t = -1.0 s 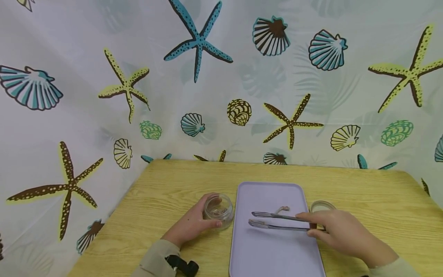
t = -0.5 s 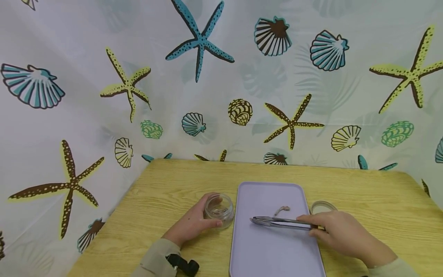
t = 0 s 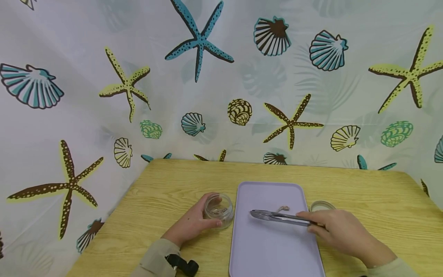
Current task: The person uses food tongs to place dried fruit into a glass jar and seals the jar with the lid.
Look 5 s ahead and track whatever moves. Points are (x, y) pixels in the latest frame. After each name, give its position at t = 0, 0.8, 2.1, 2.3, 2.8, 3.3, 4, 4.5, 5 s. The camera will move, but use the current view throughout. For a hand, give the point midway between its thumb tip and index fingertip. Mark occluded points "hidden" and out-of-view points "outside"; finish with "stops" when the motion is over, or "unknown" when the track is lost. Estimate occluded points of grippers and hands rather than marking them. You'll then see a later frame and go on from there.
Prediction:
metal food tongs: (289, 219) (278, 209) (251, 210) (251, 209) (260, 207) (286, 208) (321, 211) stops
short dried fruit strip: (260, 215) (248, 204) (220, 207) (220, 209) hidden hidden hidden hidden hidden
right hand: (282, 214) (272, 206) (248, 204) (247, 204) (255, 203) (277, 205) (306, 207) stops

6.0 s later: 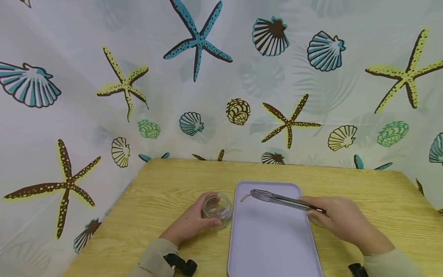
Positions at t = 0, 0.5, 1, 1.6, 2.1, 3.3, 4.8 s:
metal food tongs: (290, 202) (271, 199) (261, 202) (275, 199) (297, 195) (361, 211) (351, 235)
curved dried fruit strip: (247, 196) (226, 196) (219, 208) hidden hidden hidden hidden
right hand: (282, 200) (265, 197) (255, 198) (267, 197) (286, 192) (340, 206) (313, 201)

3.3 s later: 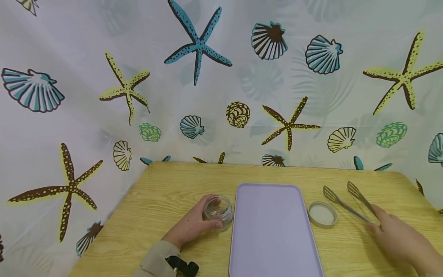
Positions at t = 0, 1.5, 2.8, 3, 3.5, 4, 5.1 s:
metal food tongs: (359, 210) (343, 231) stops
round beige jar lid: (322, 214) (322, 214) (320, 212) (320, 210) (312, 205) (285, 202) (240, 202)
right hand: (340, 207) (313, 202) (302, 205) (298, 201) (291, 196) (267, 195) (226, 194)

